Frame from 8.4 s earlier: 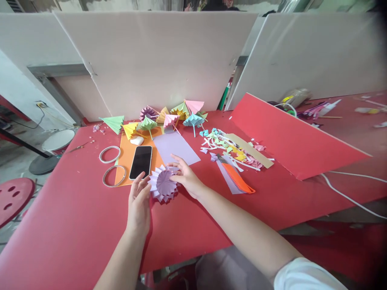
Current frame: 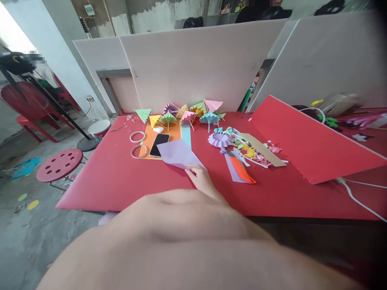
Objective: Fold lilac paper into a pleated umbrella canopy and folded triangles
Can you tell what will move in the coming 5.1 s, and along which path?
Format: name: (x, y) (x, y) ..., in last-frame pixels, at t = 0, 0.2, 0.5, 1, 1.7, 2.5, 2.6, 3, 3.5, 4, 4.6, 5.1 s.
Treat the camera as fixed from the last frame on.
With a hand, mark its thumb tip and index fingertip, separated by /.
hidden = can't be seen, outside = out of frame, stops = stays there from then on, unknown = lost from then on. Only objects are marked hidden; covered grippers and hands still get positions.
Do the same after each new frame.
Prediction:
lilac paper sheet: (180, 155) (182, 160) (179, 175) (179, 177) (178, 175) (179, 180) stops
right hand: (188, 170)/(185, 168) (190, 176)/(185, 175) (197, 191)/(192, 191) (200, 174)/(206, 180) (188, 164)/(193, 166) (188, 161)/(196, 165) (188, 161)/(196, 165) (188, 161)/(196, 165) (187, 162)/(195, 167) (188, 164)/(195, 167) (191, 162)/(196, 166) (191, 162)/(197, 166)

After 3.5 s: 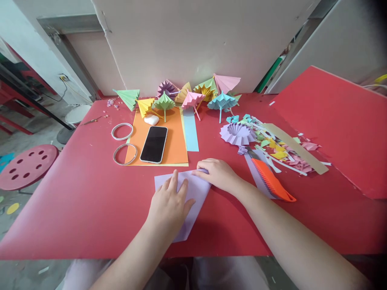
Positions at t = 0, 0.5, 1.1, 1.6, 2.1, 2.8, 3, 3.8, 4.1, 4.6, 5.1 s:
left hand: (191, 198)/(187, 183) (204, 210)/(197, 184) (204, 208)/(196, 185) (204, 207)/(196, 184) (204, 208)/(197, 184) (204, 208)/(197, 184) (204, 208)/(197, 184) (204, 218)/(196, 192) (202, 216)/(196, 191) (198, 207)/(196, 188) (200, 207)/(196, 189)

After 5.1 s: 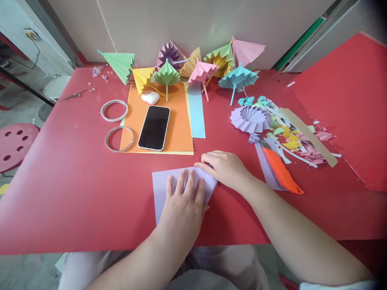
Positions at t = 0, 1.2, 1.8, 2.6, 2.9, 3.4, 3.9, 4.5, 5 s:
right hand: (196, 162)/(206, 168) (210, 162)/(221, 166) (210, 164)/(221, 169) stops

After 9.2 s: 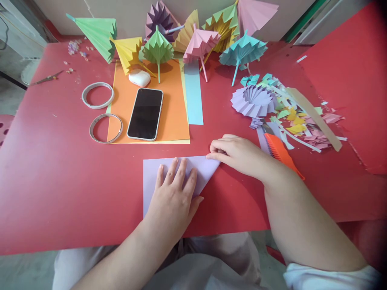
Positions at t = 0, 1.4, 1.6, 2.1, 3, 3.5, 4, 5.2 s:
right hand: (204, 151)/(219, 159) (204, 152)/(220, 158) (204, 151)/(220, 158) (204, 152)/(220, 158) (206, 153)/(219, 158) (206, 153)/(219, 158) (204, 152)/(218, 158) (213, 183)/(209, 162)

